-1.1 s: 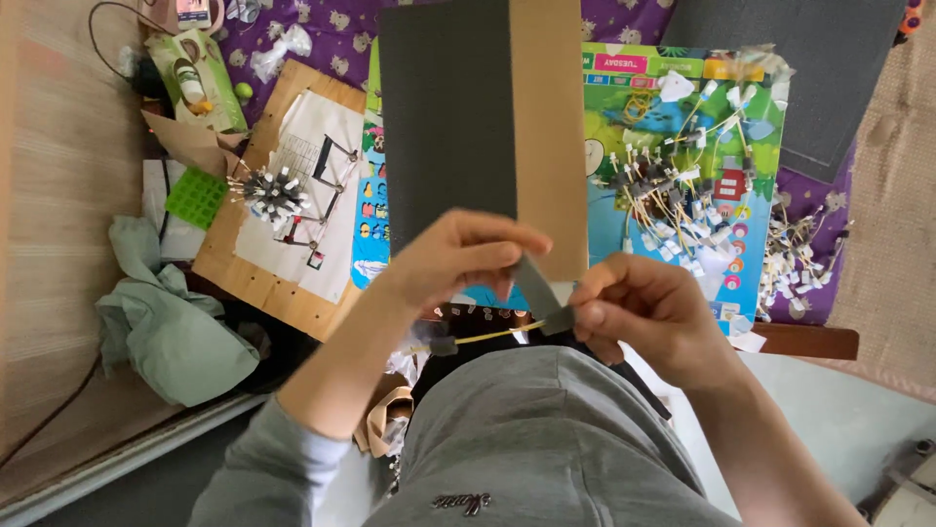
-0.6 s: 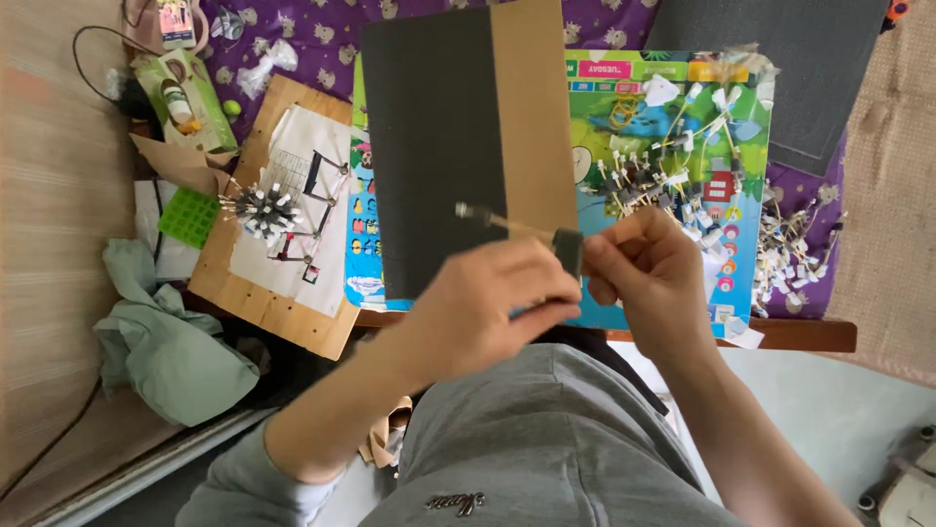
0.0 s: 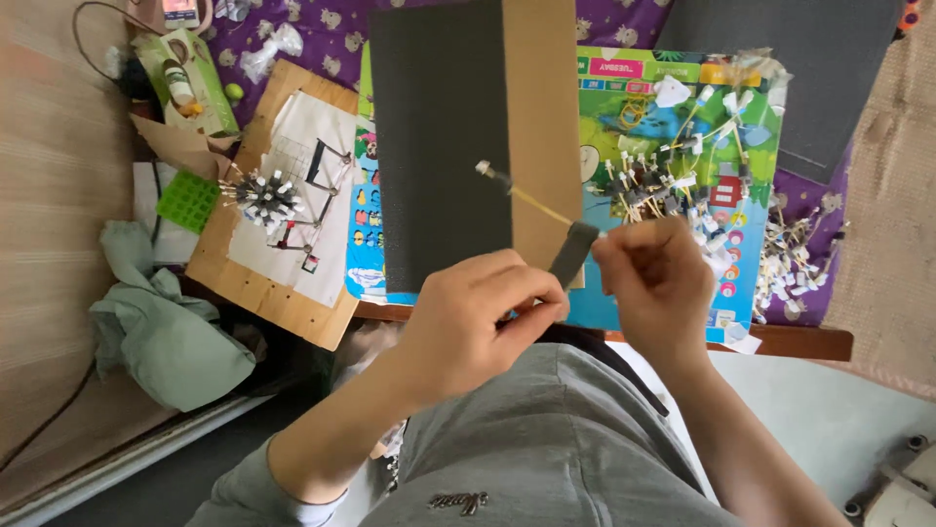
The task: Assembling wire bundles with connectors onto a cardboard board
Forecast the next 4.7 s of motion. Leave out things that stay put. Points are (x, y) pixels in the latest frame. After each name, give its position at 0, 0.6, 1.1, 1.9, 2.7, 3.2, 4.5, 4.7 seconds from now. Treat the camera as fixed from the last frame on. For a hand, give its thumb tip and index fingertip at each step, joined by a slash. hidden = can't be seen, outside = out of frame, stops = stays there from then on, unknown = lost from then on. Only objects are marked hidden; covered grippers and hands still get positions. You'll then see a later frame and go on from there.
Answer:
yellow wire with white connectors: (538, 205) (531, 211) (508, 250) (477, 251) (496, 293) (621, 250) (553, 240) (555, 239)
dark gray foam strip: (573, 253) (579, 252) (573, 251) (548, 265) (567, 277) hidden hidden hidden
left hand: (557, 291)/(560, 297) (543, 278)/(543, 294) (573, 297)/(559, 202) (553, 241)/(573, 243) (573, 307)/(577, 253) (604, 328)/(583, 321) (488, 283)/(497, 272) (493, 280)/(499, 274)
right hand: (601, 245)/(616, 248) (614, 246)/(622, 249) (603, 270)/(607, 266) (568, 307)/(574, 294) (599, 257)/(592, 269) (554, 272)/(543, 245) (545, 248)/(540, 235) (545, 248)/(542, 232)

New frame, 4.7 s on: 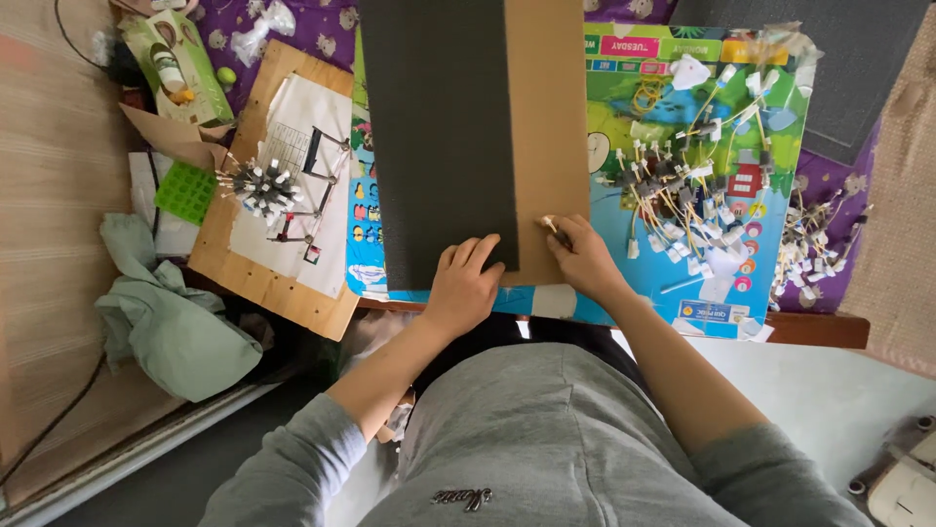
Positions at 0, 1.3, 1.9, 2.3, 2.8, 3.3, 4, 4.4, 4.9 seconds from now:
yellow wire with white connectors: (559, 231) (559, 233) (559, 231) (535, 228) (528, 223) (588, 250) (735, 185) (828, 143) (700, 282)
dark gray foam strip: hidden hidden (470, 149) (472, 148) (338, 125) (509, 227) (550, 250) (598, 231) (572, 184)
thin wire with white connectors: (708, 101) (708, 101) (708, 101) (708, 101) (708, 101) (708, 101) hidden hidden (643, 226)
left hand: (494, 275)/(500, 268) (498, 224)/(503, 211) (521, 163)/(501, 145) (499, 149)/(491, 148) (330, 122)/(325, 134) (547, 236)/(544, 225) (560, 274)/(562, 262) (605, 247)/(594, 257) (595, 191)/(584, 190)
right hand: (549, 241)/(545, 224) (549, 239)/(545, 225) (548, 237)/(546, 228) (529, 233)/(538, 190) (518, 235)/(538, 180) (554, 210)/(543, 241) (788, 94)/(780, 77) (759, 162)/(751, 165) (667, 247)/(665, 248)

